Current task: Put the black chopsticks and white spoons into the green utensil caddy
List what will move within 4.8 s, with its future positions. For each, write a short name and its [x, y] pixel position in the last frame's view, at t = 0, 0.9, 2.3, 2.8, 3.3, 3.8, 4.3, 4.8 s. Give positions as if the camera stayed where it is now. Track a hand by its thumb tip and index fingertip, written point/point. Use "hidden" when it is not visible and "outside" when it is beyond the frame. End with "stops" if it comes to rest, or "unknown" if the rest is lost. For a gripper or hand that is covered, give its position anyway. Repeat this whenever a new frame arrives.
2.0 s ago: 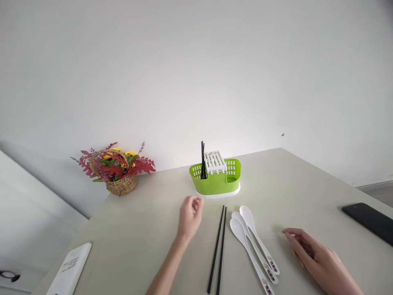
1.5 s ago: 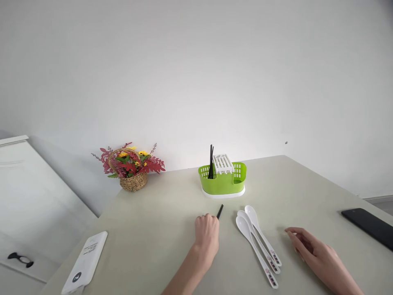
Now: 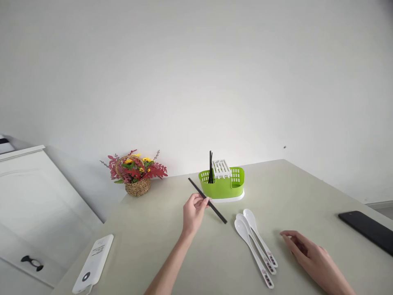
pair of black chopsticks: [208, 201] [246, 215] [210, 165] stops
white spoon: [260, 237] [260, 237] [260, 237] [260, 237] [263, 222] [238, 239] [201, 172] [209, 177]
left hand: [210, 198]/[207, 200] [240, 207]/[241, 213] [205, 165]/[201, 163] [186, 203]/[185, 206] [192, 223]/[194, 228] [221, 220]/[226, 232] [194, 170]/[197, 170] [208, 180]/[210, 178]
right hand: [284, 238]/[282, 239] [278, 233]/[283, 249] [272, 233]/[271, 241] [264, 239]/[267, 246] [263, 232]/[269, 243] [252, 250]/[253, 254] [285, 231]/[281, 228] [283, 231]/[279, 234]

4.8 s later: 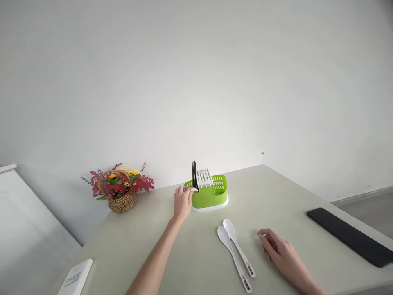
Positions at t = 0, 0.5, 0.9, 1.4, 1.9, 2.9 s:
white spoon: [238, 247] [238, 247] [240, 247] [204, 212] [180, 180] [187, 192]
left hand: [192, 192]/[196, 190] [199, 213]/[199, 212] [231, 225]/[229, 229] [195, 199]/[195, 199] [171, 173]/[168, 174] [187, 194]/[188, 191]

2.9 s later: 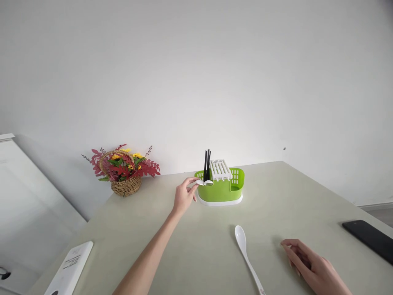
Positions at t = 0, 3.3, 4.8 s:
green utensil caddy: [220, 187] [220, 187] [252, 178]
left hand: [198, 184]/[198, 181] [182, 198]/[183, 201] [183, 199]/[184, 202]

